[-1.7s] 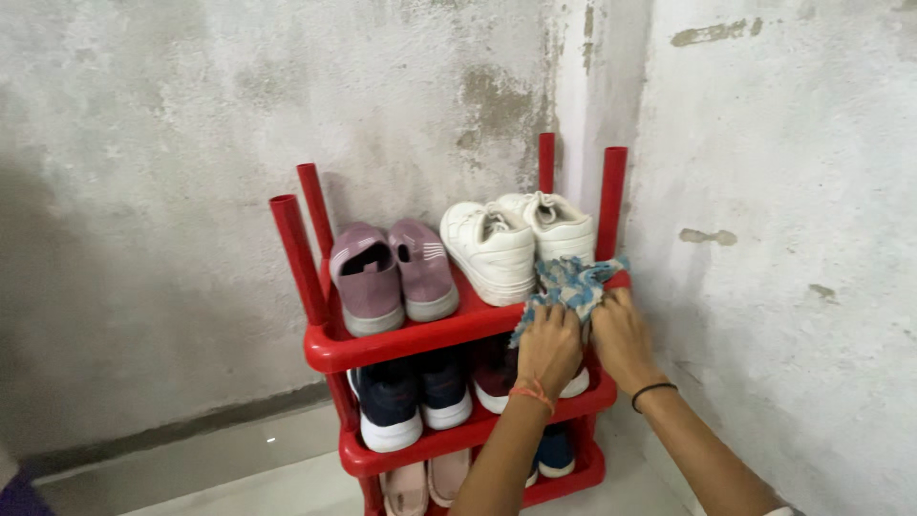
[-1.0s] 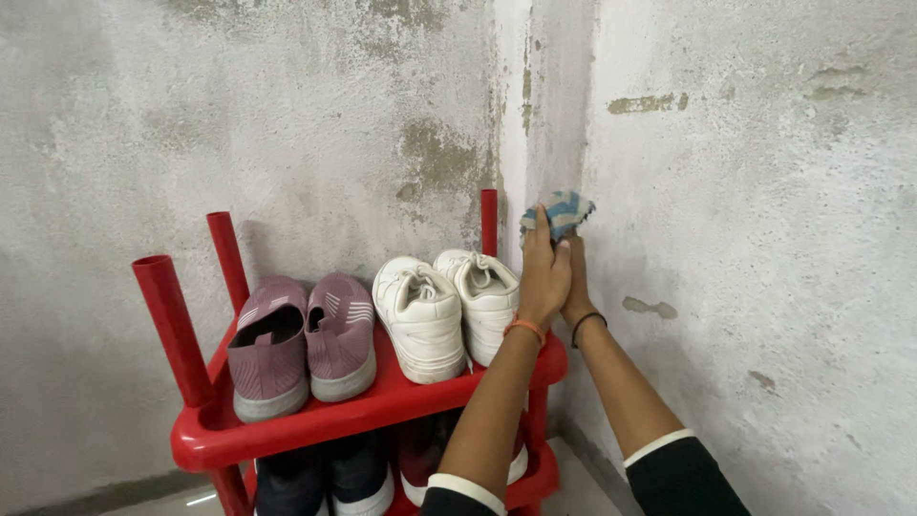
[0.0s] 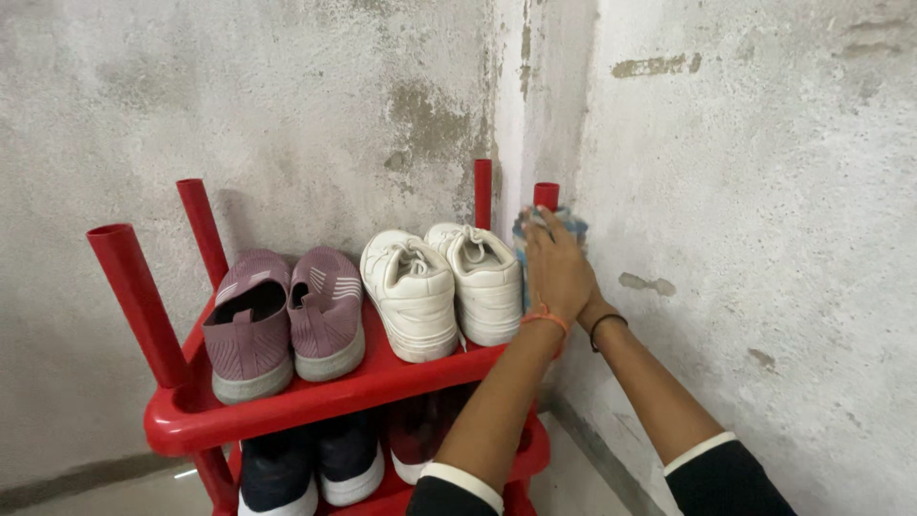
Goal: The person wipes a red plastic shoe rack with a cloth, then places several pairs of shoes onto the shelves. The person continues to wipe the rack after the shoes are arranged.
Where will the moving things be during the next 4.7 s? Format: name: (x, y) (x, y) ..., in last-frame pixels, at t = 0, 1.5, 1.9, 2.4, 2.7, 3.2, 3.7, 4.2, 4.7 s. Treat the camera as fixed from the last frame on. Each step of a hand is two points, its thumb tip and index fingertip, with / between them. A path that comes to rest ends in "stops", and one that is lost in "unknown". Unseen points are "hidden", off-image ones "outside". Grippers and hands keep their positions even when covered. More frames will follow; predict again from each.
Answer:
blue and white striped cloth: (556, 229) (375, 372) (416, 367) (289, 393) (407, 372) (376, 407) outside outside outside
left hand: (576, 256)/(542, 210) (344, 408)/(339, 381) (384, 429)/(392, 390) (269, 433)/(244, 394) (377, 423)/(369, 379) (341, 433)/(341, 393) outside/(427, 507) outside outside
right hand: (546, 273)/(543, 254) (362, 439)/(363, 389) (388, 434)/(402, 382) (304, 443)/(283, 399) (409, 419)/(402, 373) (383, 424)/(366, 389) outside/(442, 508) outside outside

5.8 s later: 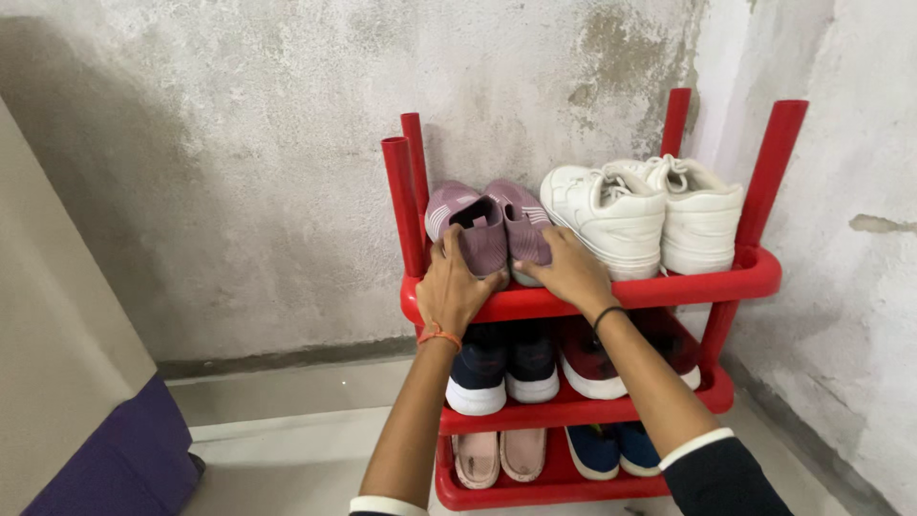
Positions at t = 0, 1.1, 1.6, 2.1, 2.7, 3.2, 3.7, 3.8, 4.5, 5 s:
white sneaker: (691, 214) (691, 214) (691, 214) (691, 214) (687, 207) (687, 205) (704, 230) stops
left hand: (505, 278)/(454, 227) (502, 280)/(452, 210) (496, 266)/(463, 216) (503, 272)/(460, 226) (653, 254)/(581, 191) (643, 253)/(581, 187) (589, 362)/(611, 313) (541, 373)/(562, 327) (509, 386)/(476, 323) (551, 387)/(548, 341)
right hand: (519, 264)/(545, 226) (519, 261)/(541, 236) (519, 251)/(541, 238) (537, 273)/(555, 234) (674, 235)/(742, 179) (684, 233)/(739, 186) (631, 341)/(665, 298) (581, 374)/(597, 326) (513, 382)/(541, 326) (594, 386)/(597, 340)

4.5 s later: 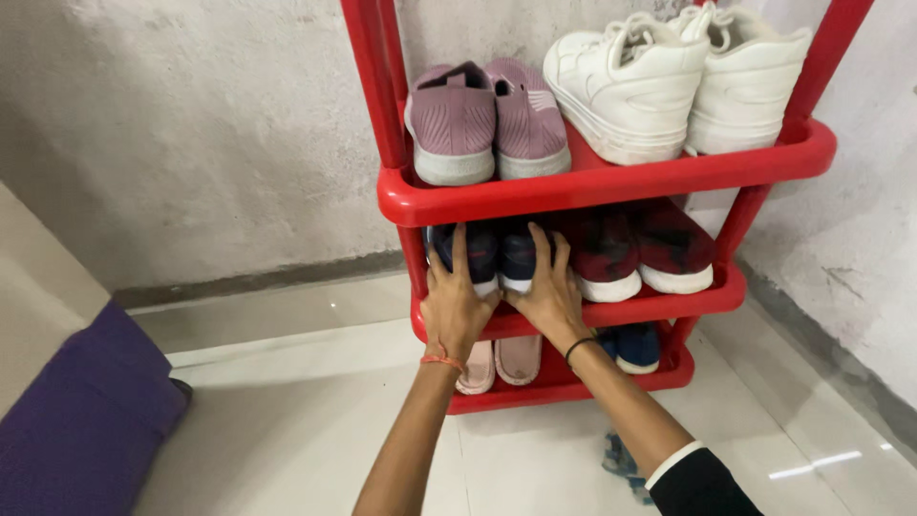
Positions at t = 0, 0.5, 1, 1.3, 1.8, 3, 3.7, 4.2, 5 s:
left hand: (500, 296)/(459, 225) (550, 293)/(548, 238) (638, 291)/(604, 230) (627, 294)/(605, 237) (543, 395)/(573, 372) (524, 338)/(516, 335) (615, 351)/(597, 333) (606, 355)/(587, 343) (582, 379)/(602, 341)
right hand: (504, 291)/(536, 225) (596, 289)/(603, 236) (655, 287)/(686, 232) (660, 285)/(681, 242) (615, 400)/(597, 363) (547, 356)/(541, 331) (647, 358)/(656, 325) (661, 343)/(652, 320) (620, 382)/(616, 339)

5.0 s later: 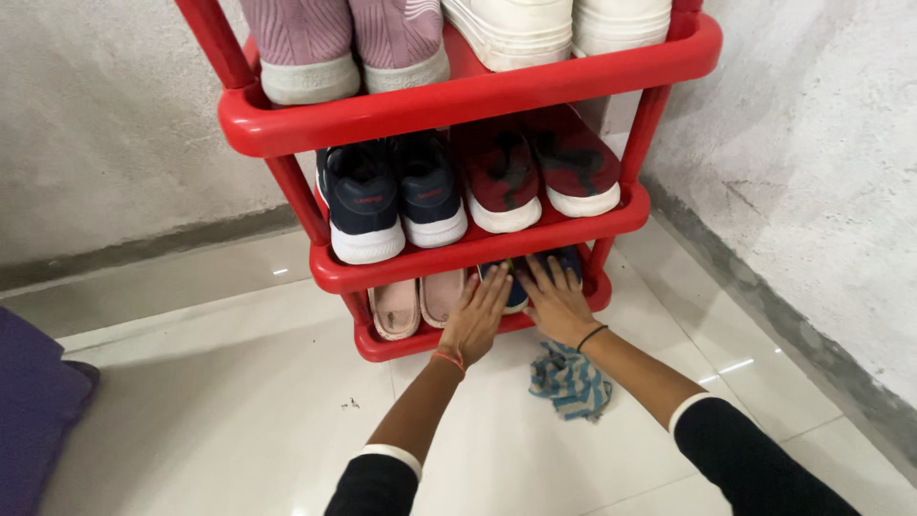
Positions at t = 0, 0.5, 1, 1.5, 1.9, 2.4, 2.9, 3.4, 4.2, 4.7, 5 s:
blue and white striped cloth: (570, 381) (570, 381) (571, 372) (562, 384) (554, 340) (521, 167) (383, 100) (629, 65) (701, 10) outside (697, 1)
left hand: (489, 312)/(505, 273) (505, 347)/(519, 307) (546, 371)/(531, 356) (538, 376)/(537, 360) (517, 344)/(516, 332) (450, 254)/(437, 238) (235, 47)/(160, 15) outside (296, 0)/outside stops
right hand: (527, 311)/(522, 271) (555, 357)/(537, 334) (587, 345)/(575, 331) (581, 353)/(574, 339) (610, 319)/(601, 313) (526, 179)/(538, 146) (331, 154)/(353, 110) (582, 71)/(635, 52) outside outside (688, 14)/outside

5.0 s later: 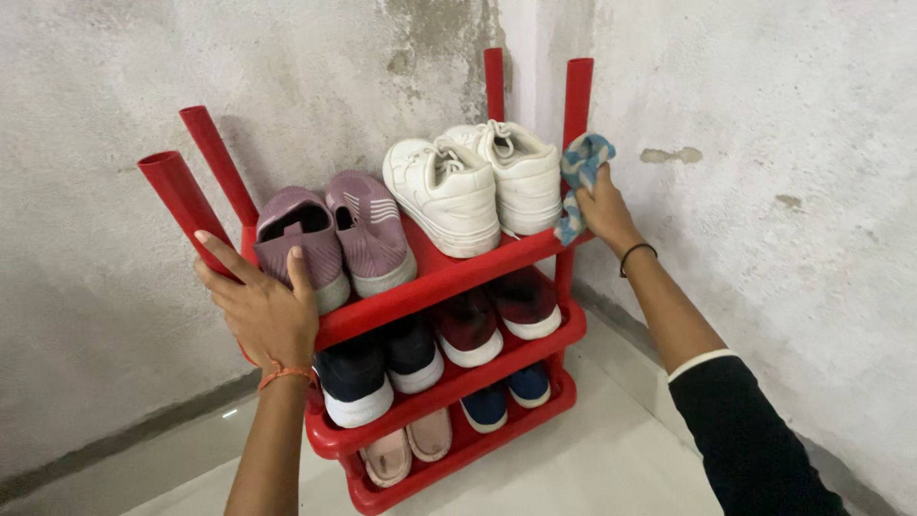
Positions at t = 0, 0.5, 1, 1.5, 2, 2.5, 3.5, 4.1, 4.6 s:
blue and white striped cloth: (583, 172) (373, 301) (550, 242) (426, 274) (588, 200) (590, 216) (450, 273) (409, 283) (537, 249)
left hand: (299, 248)/(197, 236) (303, 249)/(207, 238) (303, 245)/(202, 235) (300, 248)/(199, 234) (300, 247)/(196, 231) (296, 249)/(194, 238) (290, 269)/(198, 266) (284, 276)/(210, 278) (270, 282)/(207, 278)
right hand: (580, 188)/(604, 158) (356, 365)/(365, 322) (554, 246)/(575, 213) (417, 314)/(428, 273) (590, 181)/(584, 184) (589, 210)/(594, 199) (431, 311)/(430, 276) (385, 328)/(404, 290) (508, 270)/(539, 237)

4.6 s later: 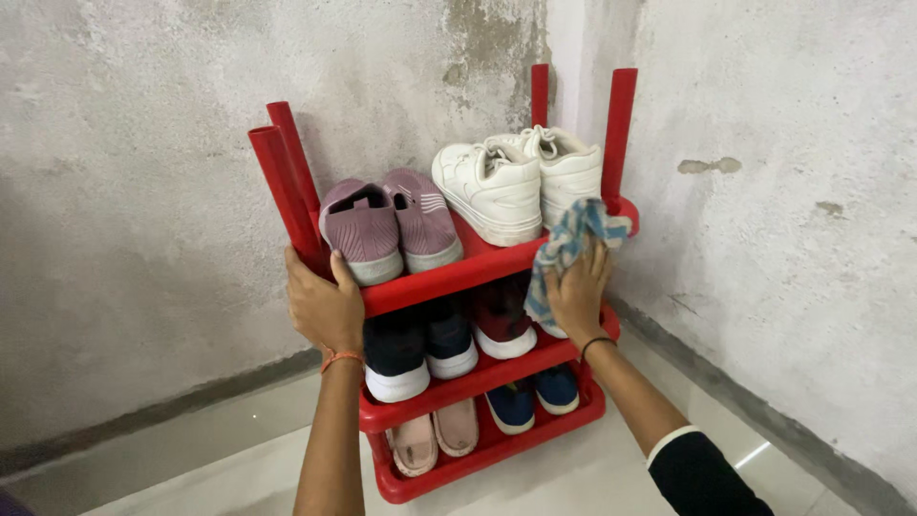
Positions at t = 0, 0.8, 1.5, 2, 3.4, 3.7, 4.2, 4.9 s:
blue and white striped cloth: (573, 247) (620, 99) (610, 213) (380, 278) (583, 256) (479, 269) (606, 252) (621, 189)
left hand: (337, 255)/(284, 247) (331, 261)/(281, 247) (330, 259)/(280, 249) (325, 262)/(277, 249) (421, 260)/(409, 210) (446, 299)/(442, 240) (442, 313)/(448, 251) (436, 308)/(453, 250)
right hand: (545, 265)/(576, 237) (613, 83)/(648, 53) (602, 234)/(620, 218) (391, 344)/(381, 289) (557, 262)/(594, 232) (447, 309)/(478, 270) (616, 215)/(625, 207) (618, 170)/(642, 136)

